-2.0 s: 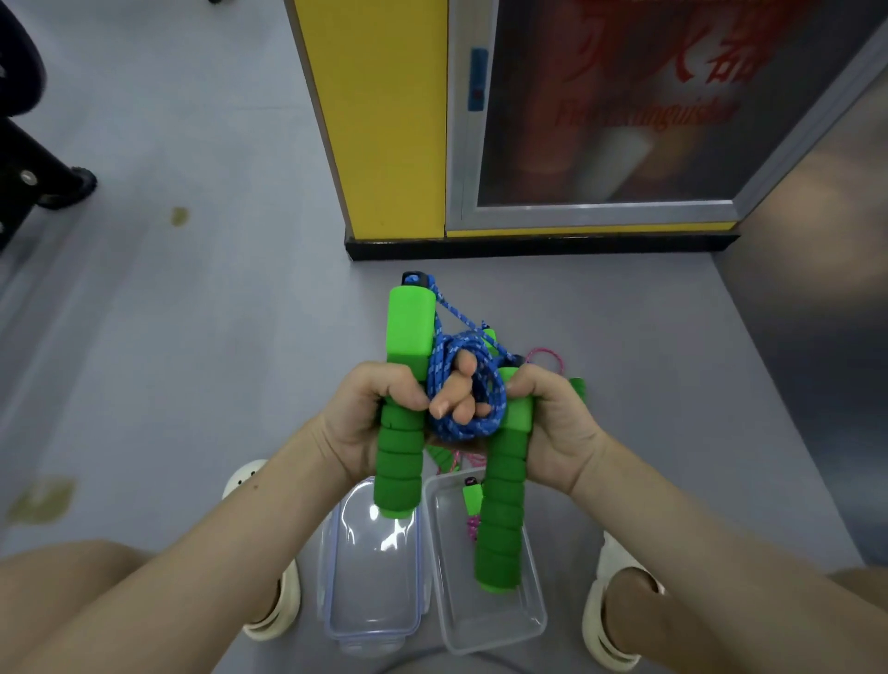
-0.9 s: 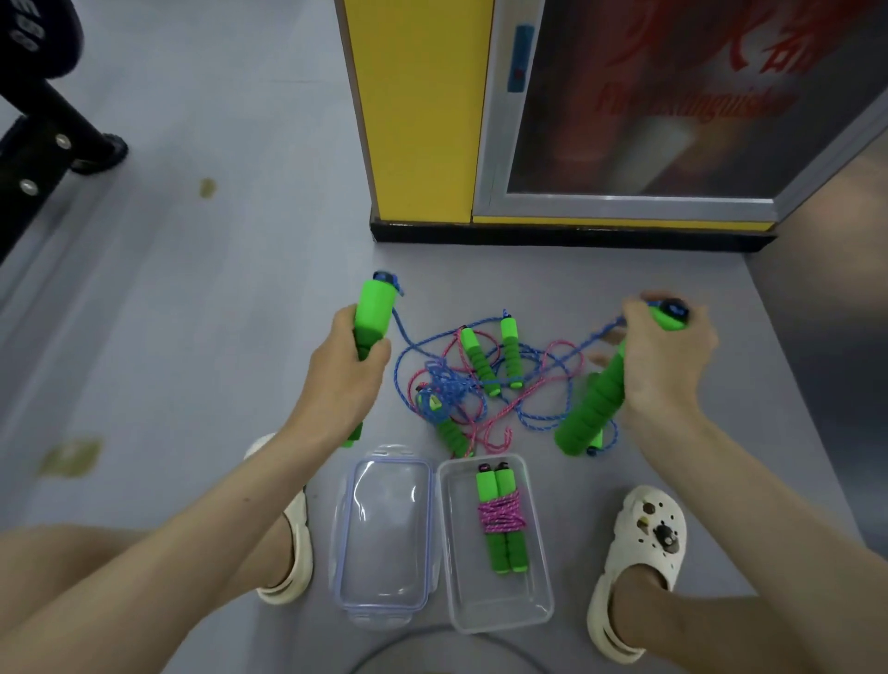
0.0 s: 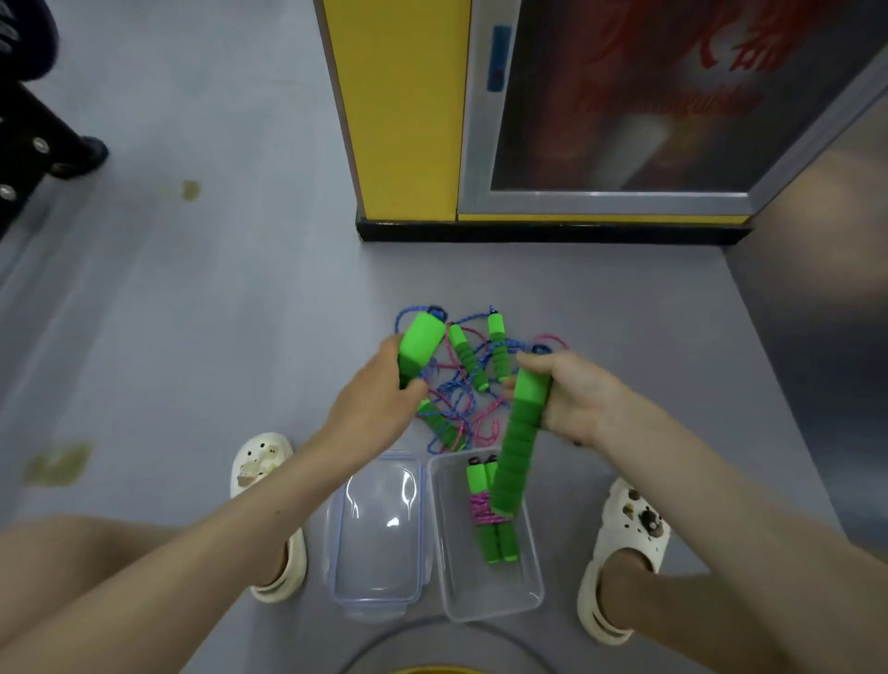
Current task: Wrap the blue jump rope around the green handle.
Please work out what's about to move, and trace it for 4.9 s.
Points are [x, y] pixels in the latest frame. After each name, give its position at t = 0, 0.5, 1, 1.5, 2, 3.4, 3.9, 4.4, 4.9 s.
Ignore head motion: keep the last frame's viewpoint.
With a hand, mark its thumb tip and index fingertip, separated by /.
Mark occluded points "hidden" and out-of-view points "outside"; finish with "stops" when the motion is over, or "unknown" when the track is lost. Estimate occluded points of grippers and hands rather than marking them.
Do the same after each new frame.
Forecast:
blue jump rope with green handles: [469, 392] [466, 405] [465, 398] [465, 388] [475, 389] [474, 378] [449, 353] stops
left hand: [421, 378]/[419, 357] [483, 414]/[468, 379] [476, 409]/[470, 367] [477, 397]/[472, 358] [496, 412]/[489, 356] [475, 400]/[495, 365] [454, 368]/[473, 347] [451, 369]/[476, 351] [459, 369]/[483, 348]
right hand: [509, 363]/[511, 360] [482, 351]/[479, 349] [502, 353]/[492, 346] [494, 339]/[486, 334] [489, 344]/[482, 342] [508, 365]/[511, 366] [492, 341]/[487, 321] [497, 331]/[498, 321] [508, 338]/[497, 333]

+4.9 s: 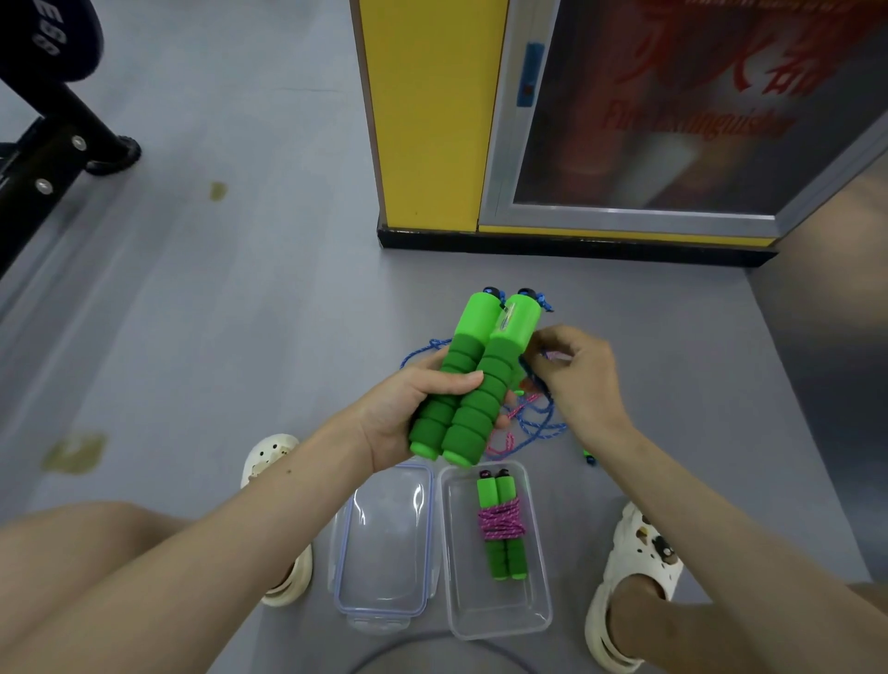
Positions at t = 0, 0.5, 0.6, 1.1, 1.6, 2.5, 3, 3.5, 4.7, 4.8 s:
blue jump rope with green handles: [480, 370] [466, 353] [464, 351] [457, 344] [456, 347] [501, 343] [488, 375] [488, 373] [482, 340] [487, 340]
left hand: [485, 384]/[509, 364] [478, 369]/[494, 348] [477, 368]/[494, 345] [473, 361]/[486, 337] [476, 370]/[468, 333] [429, 381]/[479, 313] [507, 378]/[506, 387] [509, 399]/[504, 394] [404, 398]/[432, 346] [410, 380]/[439, 335]
right hand: [532, 354]/[522, 349] [510, 361]/[511, 356] [523, 357]/[522, 346] [521, 361]/[510, 340] [494, 364]/[498, 348] [492, 326]/[489, 374] [498, 337]/[499, 372] [515, 330]/[488, 346] [482, 358]/[486, 390] [487, 334]/[487, 378]

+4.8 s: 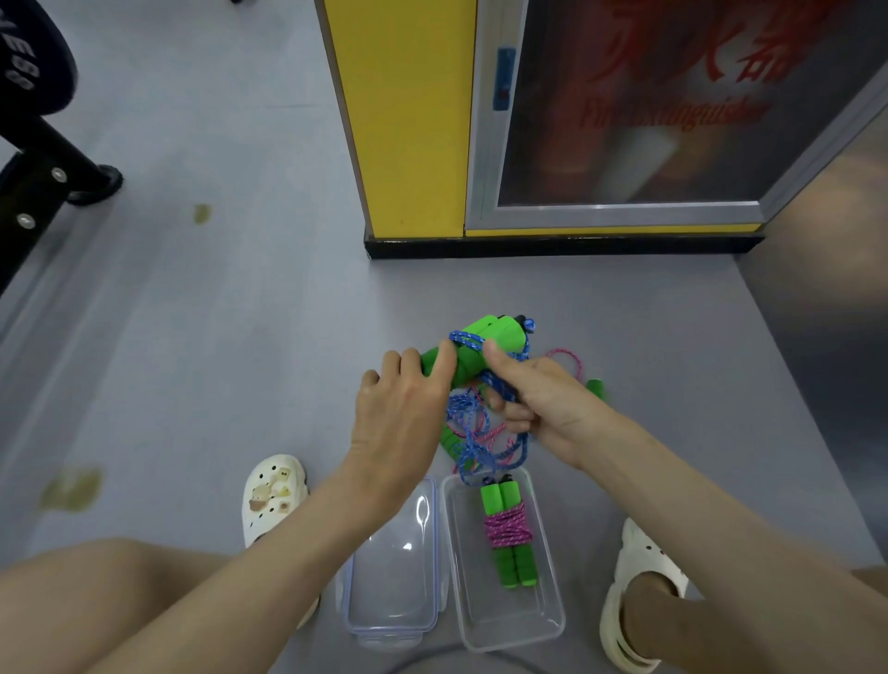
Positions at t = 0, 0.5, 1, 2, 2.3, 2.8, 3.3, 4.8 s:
blue jump rope with green handles: [476, 349] [491, 359] [473, 348] [473, 352] [489, 365] [490, 372] [458, 348] [497, 383]
left hand: [401, 395]/[428, 347] [500, 378]/[482, 342] [470, 404]/[464, 372] [402, 428]/[425, 376] [419, 432]/[444, 364] [486, 383]/[486, 399] [455, 391]/[448, 370] [489, 384]/[466, 364]
right hand: [475, 344]/[479, 388] [519, 335]/[513, 358] [503, 339]/[489, 379] [482, 364]/[497, 409] [489, 340]/[487, 393] [508, 348]/[512, 391] [503, 373]/[501, 397] [503, 356]/[510, 387]

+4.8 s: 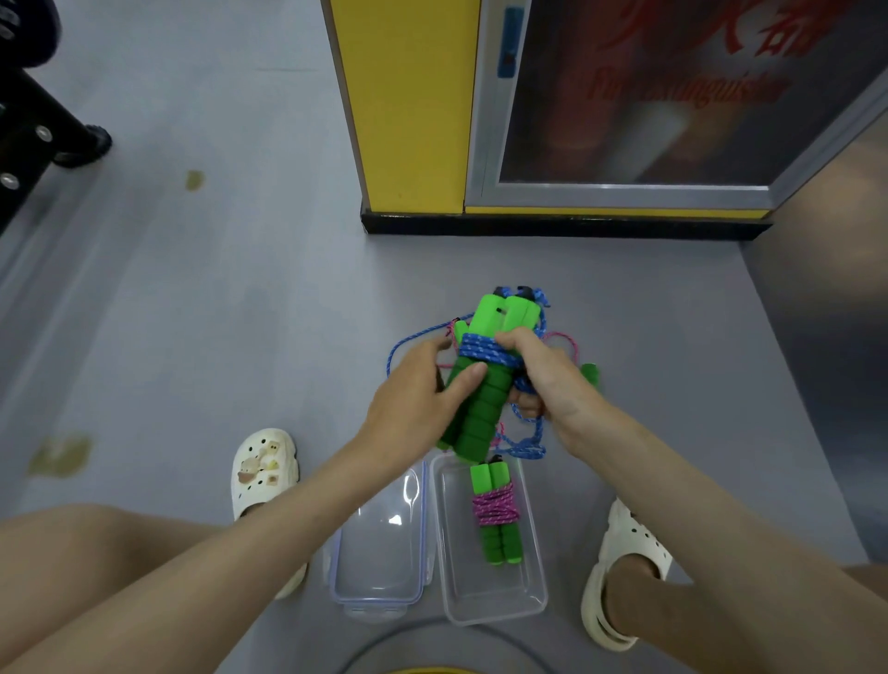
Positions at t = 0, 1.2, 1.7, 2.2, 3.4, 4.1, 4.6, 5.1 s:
blue jump rope with green handles: [488, 361] [483, 349] [456, 327] [435, 326] [473, 345] [465, 325] [457, 327] [484, 334]
left hand: [480, 363]/[458, 341] [497, 382]/[499, 369] [457, 357]/[462, 348] [440, 357]/[419, 350] [469, 337]/[451, 331] [465, 372]/[445, 337] [441, 360]/[415, 330] [414, 387]/[432, 353]
right hand: [495, 334]/[501, 366] [510, 293]/[481, 350] [490, 363]/[482, 358] [474, 368]/[478, 385] [489, 320]/[498, 366] [484, 365]/[484, 374] [472, 376]/[471, 393] [464, 334]/[468, 368]

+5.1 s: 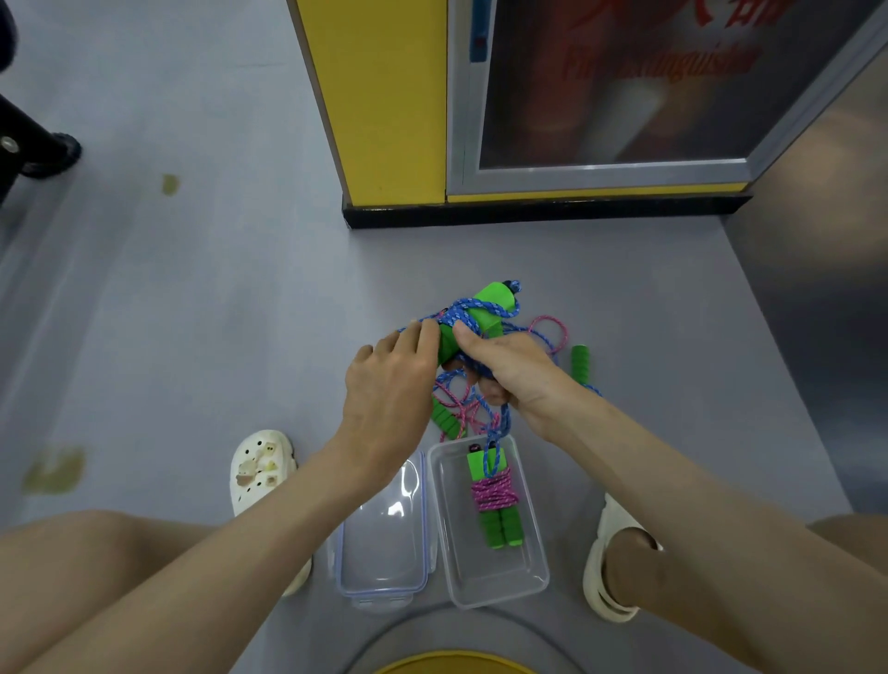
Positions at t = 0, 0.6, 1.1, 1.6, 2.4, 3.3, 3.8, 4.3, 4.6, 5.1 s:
blue jump rope with green handles: [469, 321] [469, 333] [454, 319] [447, 310] [480, 320] [435, 296] [448, 306] [465, 314] [483, 316] [472, 326]
left hand: [403, 378]/[419, 343] [449, 339]/[438, 336] [447, 363]/[434, 317] [414, 365]/[413, 312] [437, 348]/[456, 313] [428, 347]/[412, 295] [413, 367]/[411, 303] [397, 378]/[417, 313] [423, 366]/[446, 309] [457, 330]/[450, 329]
right hand: [449, 322]/[455, 356] [468, 324]/[474, 357] [467, 364]/[470, 361] [459, 358]/[459, 382] [469, 308]/[487, 351] [464, 355]/[468, 358] [461, 349]/[460, 369] [458, 337]/[442, 364] [468, 305]/[471, 357] [480, 320]/[487, 346]

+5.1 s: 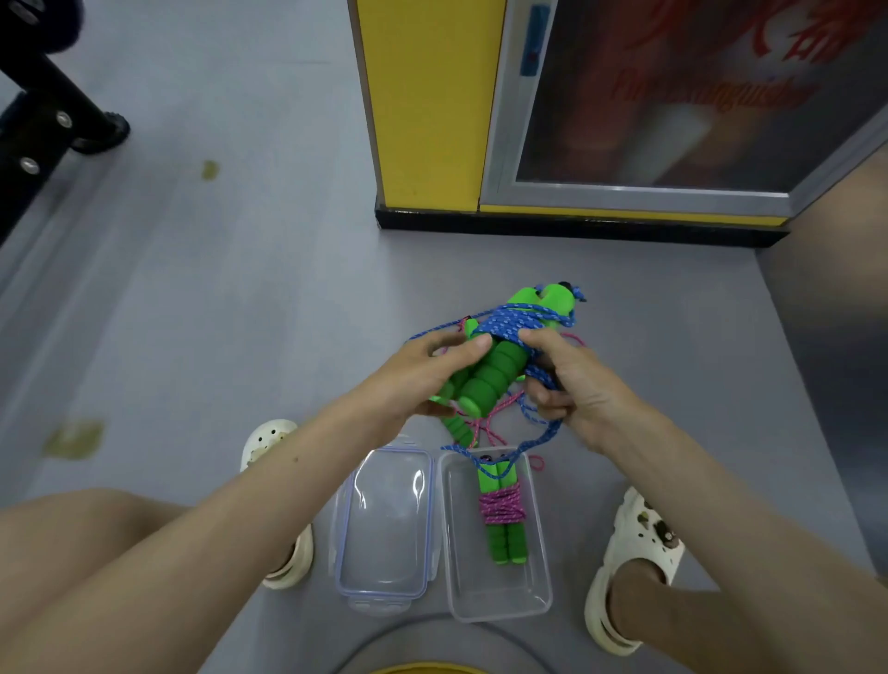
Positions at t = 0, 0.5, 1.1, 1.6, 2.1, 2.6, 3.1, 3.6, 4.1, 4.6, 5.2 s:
blue jump rope with green handles: [506, 338] [473, 327] [472, 319] [493, 334] [527, 336] [493, 335] [475, 320] [489, 328] [504, 339] [519, 335] [485, 338]
left hand: [493, 341]/[482, 339] [469, 362]/[455, 320] [456, 357]/[443, 305] [447, 394]/[452, 344] [500, 401]/[505, 329] [492, 366]/[485, 347] [473, 367]/[451, 307] [467, 359]/[454, 316] [444, 402]/[464, 335] [514, 396]/[501, 329] [491, 386]/[464, 352]
right hand: [515, 332]/[520, 360] [496, 352]/[502, 359] [485, 377]/[481, 398] [485, 363]/[478, 395] [507, 323]/[518, 367] [495, 335]/[494, 380] [503, 368]/[495, 385] [479, 371]/[480, 410] [485, 357]/[472, 398] [500, 343]/[519, 381] [487, 362]/[492, 410]

